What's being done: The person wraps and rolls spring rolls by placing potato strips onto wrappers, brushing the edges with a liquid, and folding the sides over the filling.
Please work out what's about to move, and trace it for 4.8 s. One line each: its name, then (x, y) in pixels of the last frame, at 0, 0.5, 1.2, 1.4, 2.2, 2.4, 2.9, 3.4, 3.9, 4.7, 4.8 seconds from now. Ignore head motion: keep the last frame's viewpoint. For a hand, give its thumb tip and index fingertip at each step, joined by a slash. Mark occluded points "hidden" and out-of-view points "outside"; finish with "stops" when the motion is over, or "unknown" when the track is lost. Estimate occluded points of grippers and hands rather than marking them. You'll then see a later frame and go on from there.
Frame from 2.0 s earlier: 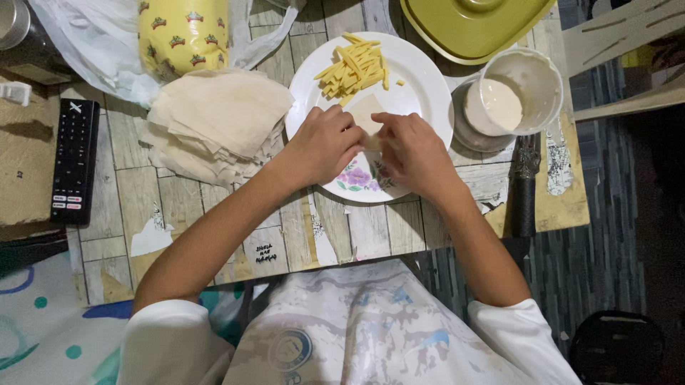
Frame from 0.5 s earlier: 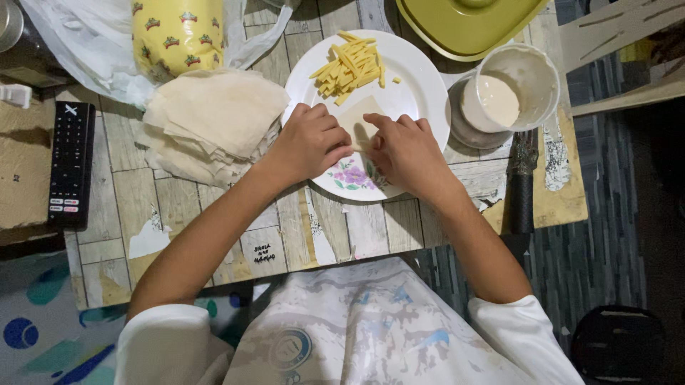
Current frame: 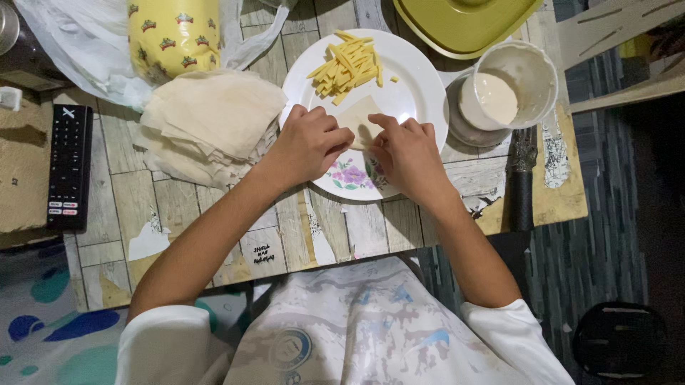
left hand: (344, 148)/(344, 145) (348, 151)/(340, 149) (349, 172)/(347, 135) (347, 170)/(346, 133) (350, 158)/(348, 148) (351, 155)/(349, 143) stops
right hand: (373, 153)/(372, 118) (372, 155)/(357, 126) (367, 174)/(367, 139) (363, 172)/(367, 135) (366, 154)/(358, 122) (363, 155)/(360, 122) (367, 156)/(361, 127) (365, 156)/(365, 137) (369, 153)/(385, 125) (370, 155)/(368, 134) (371, 156)/(368, 138)

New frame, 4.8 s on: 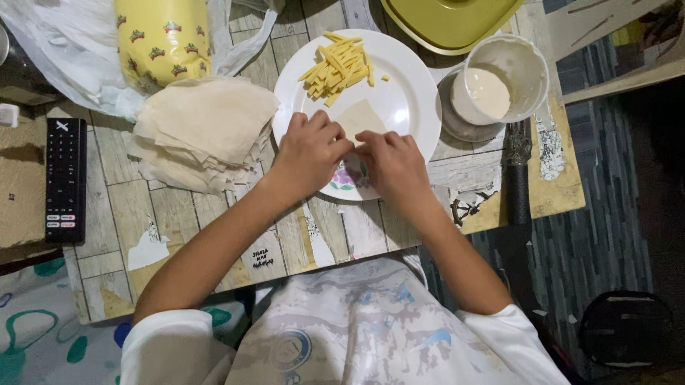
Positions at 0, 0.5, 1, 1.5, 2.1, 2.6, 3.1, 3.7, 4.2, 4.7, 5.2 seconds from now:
thin spring roll wrapper: (359, 120) (359, 125) (362, 118) (363, 119) (365, 105) (366, 106) (358, 103) (355, 108) (362, 110) stops
left hand: (341, 151)/(347, 149) (349, 180)/(346, 142) (349, 168)/(349, 128) (356, 153)/(354, 102) (365, 139)/(363, 77) (361, 129)/(361, 79) (342, 136)/(352, 108) (341, 137)/(350, 107) stops
right hand: (364, 155)/(360, 136) (360, 178)/(371, 140) (357, 167)/(375, 127) (348, 157)/(378, 108) (354, 157)/(385, 98) (354, 142)/(385, 82) (369, 127)/(362, 104) (370, 136)/(369, 104) (373, 140)/(377, 108) (371, 134)/(367, 99) (443, 128)/(463, 95)

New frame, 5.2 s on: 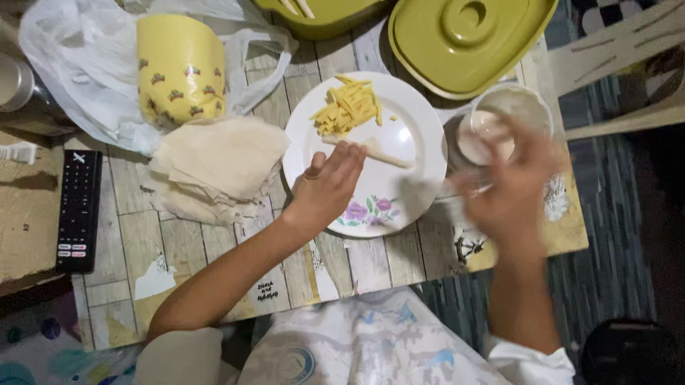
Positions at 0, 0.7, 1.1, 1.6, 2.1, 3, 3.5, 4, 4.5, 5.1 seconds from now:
thin spring roll wrapper: (368, 151) (367, 151) (366, 150) (364, 149) (368, 147) (371, 125) (376, 118) outside outside outside
left hand: (344, 176)/(359, 148) (340, 174)/(356, 146) (342, 176)/(357, 147) (345, 175)/(359, 146) (345, 171)/(360, 142) (350, 148)/(363, 117) (332, 158)/(335, 132) (250, 114)/(230, 84) (191, 70)/(165, 43) (208, 144)/(186, 103)
right hand: (446, 173)/(466, 140) (509, 137)/(511, 116) (390, 177)/(378, 142) (375, 180)/(372, 146) (366, 193)/(381, 145) (374, 148)/(377, 110) (392, 133)/(400, 83) outside outside outside

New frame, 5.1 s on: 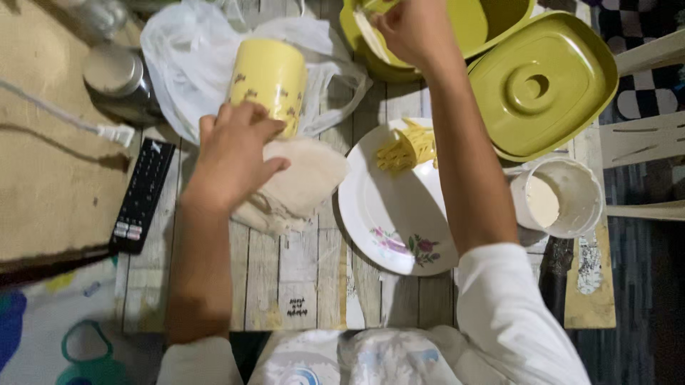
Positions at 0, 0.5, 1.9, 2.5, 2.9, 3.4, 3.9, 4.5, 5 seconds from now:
thin spring roll wrapper: (300, 171) (302, 179) (424, 222) (424, 223) (429, 229) (429, 229) (432, 222) stops
yellow potato strip: hidden hidden hidden hidden (423, 153) (451, 202) (425, 248) (429, 250) (433, 249)
left hand: (293, 165)/(282, 125) (297, 210)/(292, 197) (431, 202)/(423, 188) (430, 170)/(434, 145) (425, 165)/(428, 159) (441, 204)/(443, 194) (415, 254)/(419, 242) (420, 256)/(418, 251) (421, 259)/(422, 250)
right hand: (379, 22)/(391, 11) (321, 213)/(317, 203) (443, 203)/(452, 193) (452, 198)/(465, 188) (455, 201)/(468, 191) (447, 209)/(460, 191) (439, 256)/(441, 248) (482, 246)/(488, 232) (503, 243)/(504, 236)

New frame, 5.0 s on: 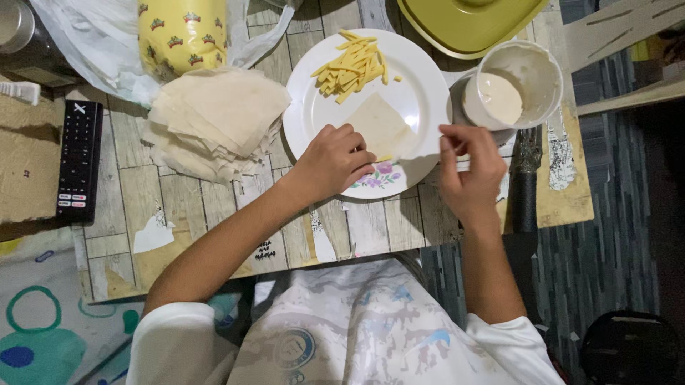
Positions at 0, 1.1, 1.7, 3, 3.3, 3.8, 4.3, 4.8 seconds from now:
thin spring roll wrapper: (376, 129) (373, 124) stops
left hand: (370, 172)/(369, 163) (363, 166)/(361, 159) (362, 163)/(359, 158) (365, 163)/(362, 156) (365, 162)/(362, 155) (362, 163)/(361, 156) stops
right hand: (447, 135)/(446, 127) (377, 169)/(375, 147) (384, 166)/(380, 138) (385, 156)/(371, 130) (379, 154)/(373, 123) (380, 163)/(365, 129) (376, 163)/(363, 130) (377, 162)/(365, 136)

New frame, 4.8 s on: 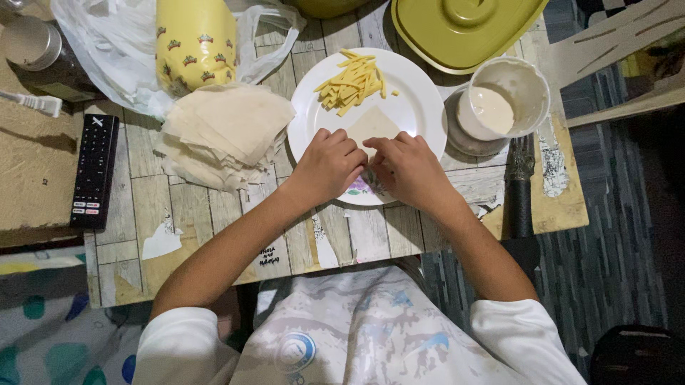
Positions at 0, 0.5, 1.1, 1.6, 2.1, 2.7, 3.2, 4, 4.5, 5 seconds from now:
thin spring roll wrapper: (372, 129) (374, 131) (374, 134) (377, 128) (373, 128) (370, 122) (374, 112) (377, 114) (374, 115) (368, 114)
left hand: (361, 172)/(359, 164) (360, 167)/(357, 162) (364, 182)/(360, 157) (367, 179)/(361, 137) (368, 170)/(366, 120) (372, 138)/(372, 83) (365, 131)/(371, 114) (371, 138)/(372, 112) stops
right hand: (378, 170)/(367, 145) (377, 167)/(370, 146) (386, 185)/(379, 153) (374, 182)/(378, 145) (370, 172)/(379, 130) (350, 161)/(381, 91) (349, 152)/(385, 78) (451, 144)/(486, 119) (424, 177)/(450, 104) (374, 156)/(382, 107)

